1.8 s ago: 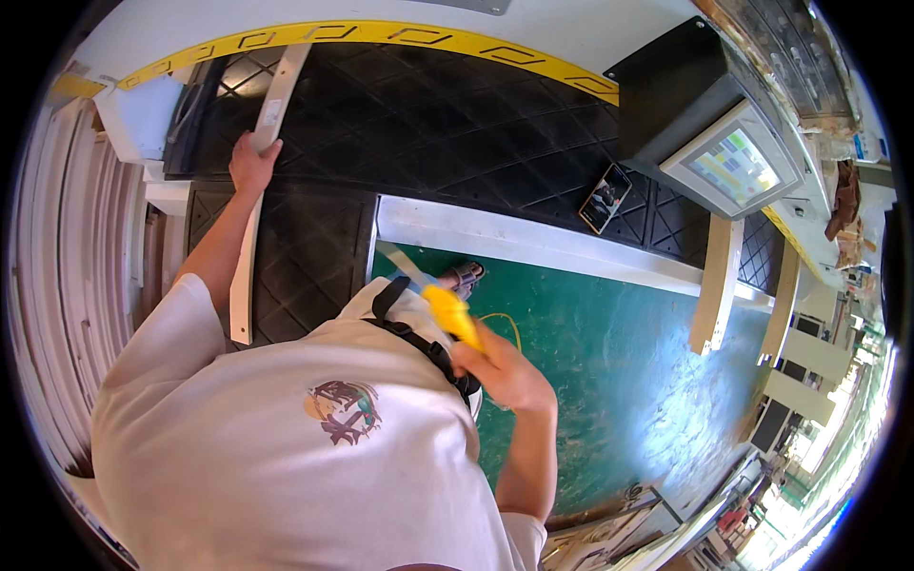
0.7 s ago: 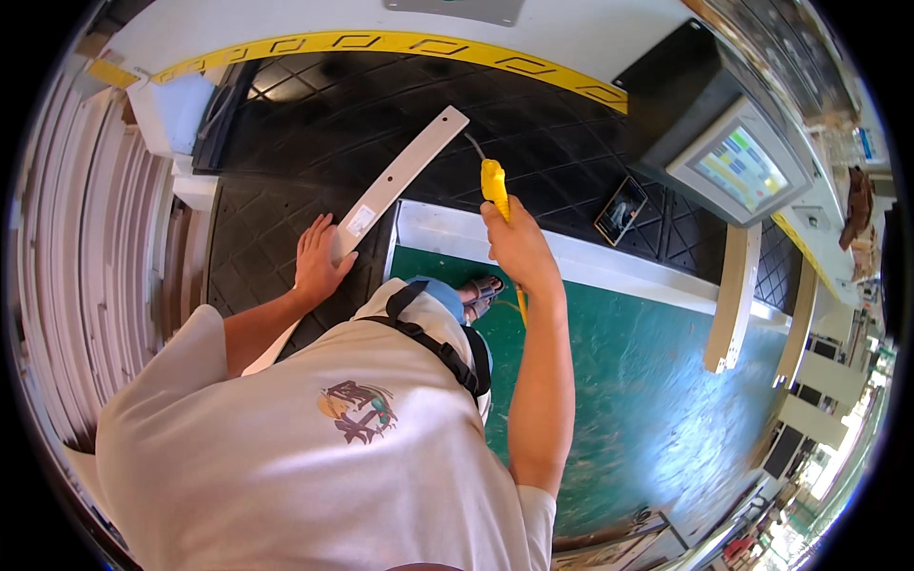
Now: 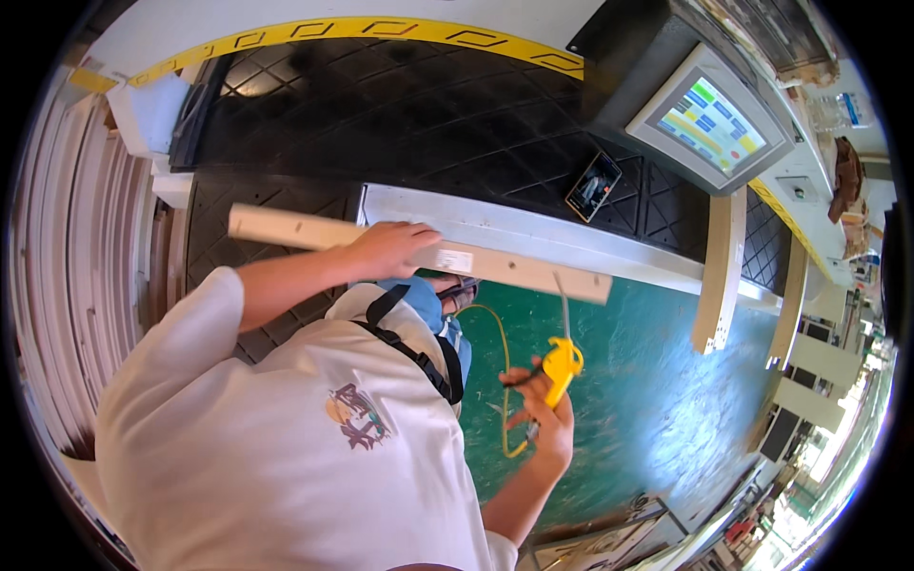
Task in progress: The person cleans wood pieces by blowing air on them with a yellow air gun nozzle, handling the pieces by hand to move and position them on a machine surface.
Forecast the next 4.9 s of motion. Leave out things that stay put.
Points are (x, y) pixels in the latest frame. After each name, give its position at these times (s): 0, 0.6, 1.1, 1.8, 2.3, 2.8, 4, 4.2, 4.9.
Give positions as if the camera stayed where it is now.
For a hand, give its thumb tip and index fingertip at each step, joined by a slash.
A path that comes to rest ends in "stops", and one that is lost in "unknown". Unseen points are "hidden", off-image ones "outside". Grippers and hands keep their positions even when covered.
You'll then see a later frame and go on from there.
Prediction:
yellow air gun: (561, 365) (552, 421) (527, 373) (479, 286) (467, 299) (454, 297) (401, 63) (393, 71) (398, 229)
narrow drilled wood strip: (421, 254) (298, 179) (258, 192) (250, 183) (243, 178) (242, 180) (246, 174) stops
left hand: (410, 265)/(435, 233) (291, 169)/(313, 160) (272, 189)/(252, 180) (265, 175)/(246, 164) (261, 173)/(242, 161) (261, 173)/(242, 160) (259, 173)/(242, 161) (259, 172)/(241, 160) (262, 161)/(246, 152)
right hand: (529, 395)/(534, 357) (521, 446)/(531, 411) (500, 406)/(504, 365) (455, 334)/(453, 288) (442, 346)/(444, 299) (434, 346)/(427, 302) (349, 134)/(359, 91) (342, 140)/(352, 99) (384, 291)/(368, 241)

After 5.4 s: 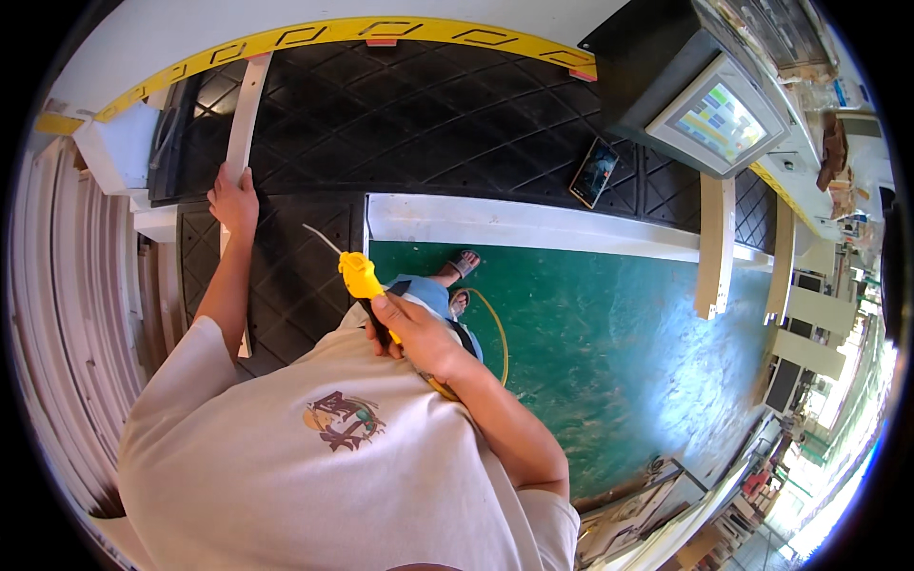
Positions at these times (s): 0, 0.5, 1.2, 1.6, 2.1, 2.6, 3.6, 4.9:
yellow air gun: (361, 278) (370, 292) (378, 332) (372, 326) (372, 320) (374, 317) (373, 313) (454, 315)
narrow drilled wood strip: (233, 191) (229, 192) (229, 206) (229, 208) stops
left hand: (249, 168)/(226, 162) (242, 175)/(219, 169) (243, 196)/(220, 201) stops
right hand: (377, 297)/(372, 326) (384, 323)/(368, 321) (390, 354)/(384, 371) (382, 352)/(381, 366) (382, 349)/(384, 360) (385, 342)/(385, 364) (384, 343)/(387, 359) (457, 347)/(448, 346)

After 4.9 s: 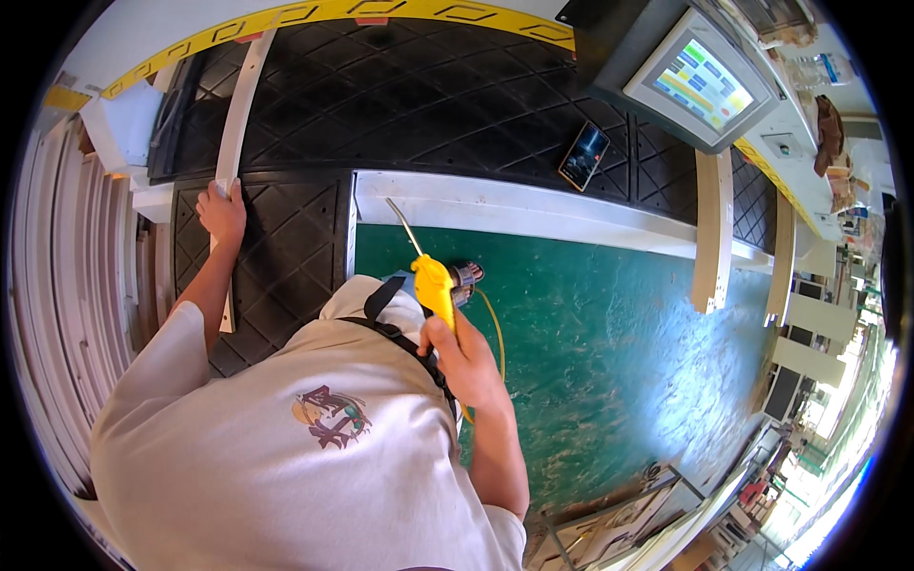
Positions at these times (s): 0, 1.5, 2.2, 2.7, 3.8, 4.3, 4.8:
yellow air gun: (433, 285) (477, 171) (502, 124) (558, 186) (523, 345) (526, 337) (514, 367)
narrow drilled wood strip: (224, 191) (307, 186) (304, 196) (297, 187) (416, 63) (425, 6) hidden
left hand: (238, 180)/(215, 180) (334, 217)/(322, 183) (323, 229)/(308, 197) (301, 175)/(329, 205) (378, 95)/(366, 68) (408, 73)/(392, 41) (437, 36)/(418, 12)
right hand: (434, 318)/(426, 319) (473, 191)/(479, 207) (497, 136)/(504, 157) (558, 201)/(544, 226) (495, 373)/(500, 338) (494, 366)/(506, 332) (481, 388)/(495, 359)

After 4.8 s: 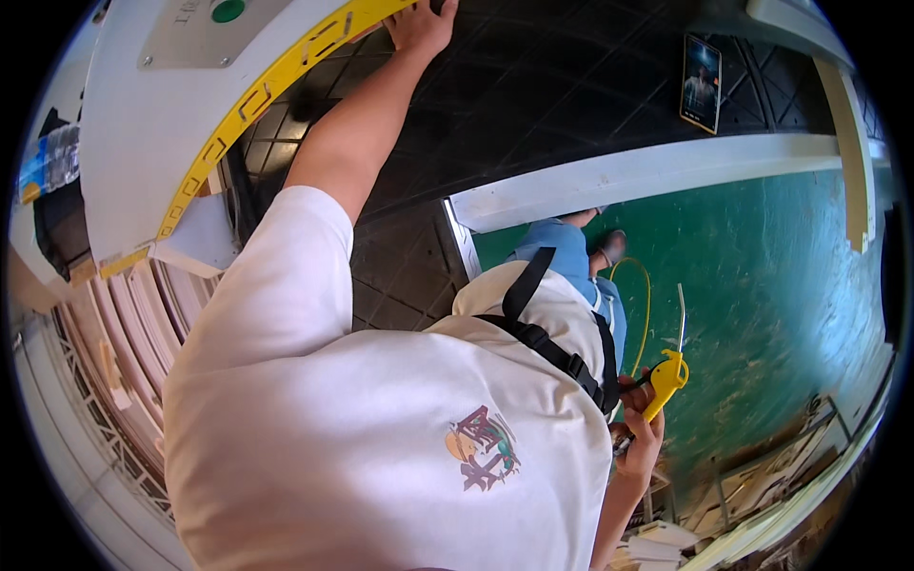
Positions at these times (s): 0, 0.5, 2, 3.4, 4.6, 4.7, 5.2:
yellow air gun: (667, 378) (651, 393) (599, 438) (726, 453) (700, 431) (694, 431) (673, 404)
wood slat with three-hole ends: (845, 121) (845, 121) hidden (819, 413) (808, 408) (815, 398) (805, 335)
left hand: outside (448, 5)/outside (851, 106)/(814, 68) (827, 252)/(813, 215) (812, 287)/(809, 227) (808, 294)/(801, 226) (795, 292)/(793, 219)
right hand: (630, 411)/(647, 368) (614, 419)/(634, 379) (592, 432)/(588, 413) (705, 445)/(690, 439) (665, 429)/(654, 423) (660, 428)/(651, 422) (649, 402)/(638, 397)

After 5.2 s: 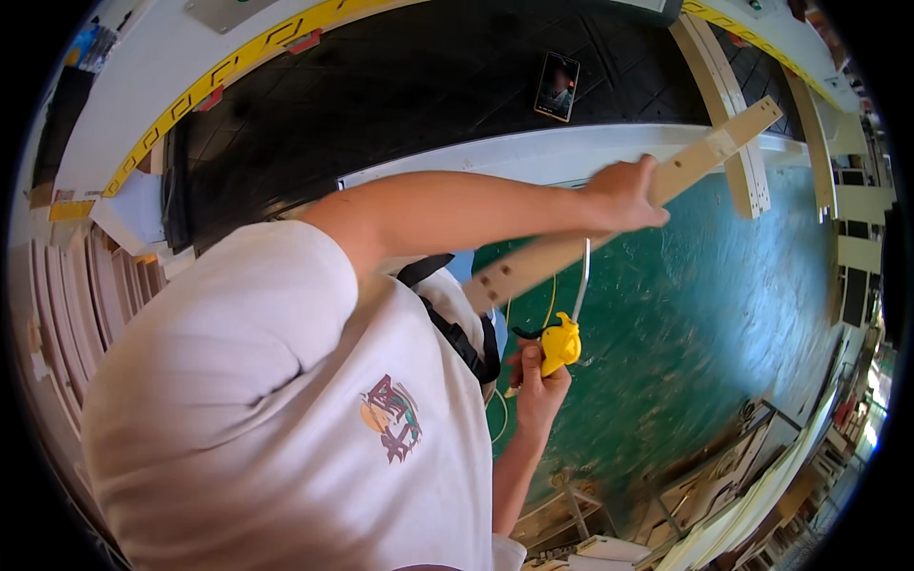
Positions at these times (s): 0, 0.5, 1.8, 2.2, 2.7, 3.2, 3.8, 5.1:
yellow air gun: (560, 345) (576, 365) (548, 373) (551, 363) (709, 385) (762, 323) (771, 237) (767, 228)
wood slat with three-hole ends: (643, 193) (381, 85) (367, 47) (489, 80) (684, 195) (724, 163) (741, 111) (720, 100)
wood slat with three-hole ends: hidden hidden hidden hidden (735, 106) (735, 106) (735, 106) (696, 102)
left hand: (660, 220)/(646, 167) (364, 107)/(363, 79) (362, 57)/(360, 36) (470, 97)/(479, 65) (703, 199)/(724, 193) (736, 169)/(752, 170) (726, 98)/(740, 100) (712, 91)/(681, 70)
right hand: (532, 343)/(521, 344) (552, 367)/(545, 375) (523, 378)/(518, 383) (533, 368)/(527, 372) (708, 371)/(698, 354) (752, 311)/(742, 310) (764, 233)/(754, 236) (760, 223)/(751, 225)

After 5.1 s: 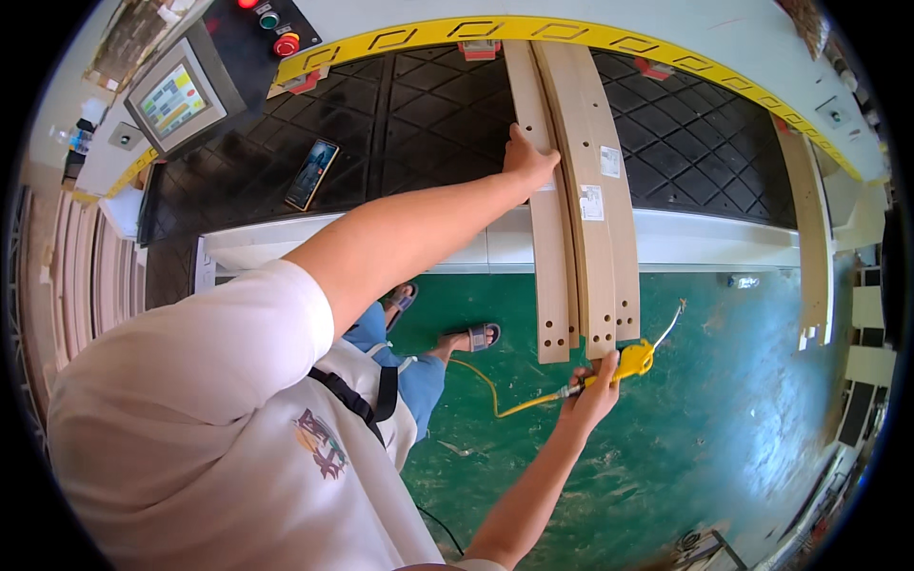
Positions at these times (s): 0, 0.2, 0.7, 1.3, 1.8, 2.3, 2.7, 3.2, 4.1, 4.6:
yellow air gun: (633, 361) (640, 356) (625, 361) (620, 355) (612, 383) (612, 307) (630, 403) (471, 565) (309, 467) (302, 467)
wood slat with three-hole ends: (584, 164) (585, 165) (554, 173) (540, 160) (539, 155) (536, 153) (542, 174) stops
wood slat with three-hole ends: (543, 171) (549, 161) (582, 157) (572, 157) (571, 152) (567, 153) (581, 173) (574, 311) (258, 158) (269, 130)
left hand: (556, 151)/(515, 130) (549, 131)/(519, 120) (569, 134)/(530, 113) (556, 125)/(516, 103) (558, 122)/(514, 99) (558, 123)/(516, 99) (561, 123)/(533, 93) (557, 338)/(559, 321) (214, 168)/(223, 168) (245, 158)/(234, 144)
right hand: (613, 353)/(604, 352) (611, 354)/(609, 352) (601, 356)/(590, 362) (607, 332)/(591, 337) (605, 353)/(596, 347) (581, 311)/(613, 301) (591, 390)/(628, 377) (457, 524)/(480, 533) (295, 445)/(317, 443) (291, 446)/(304, 445)

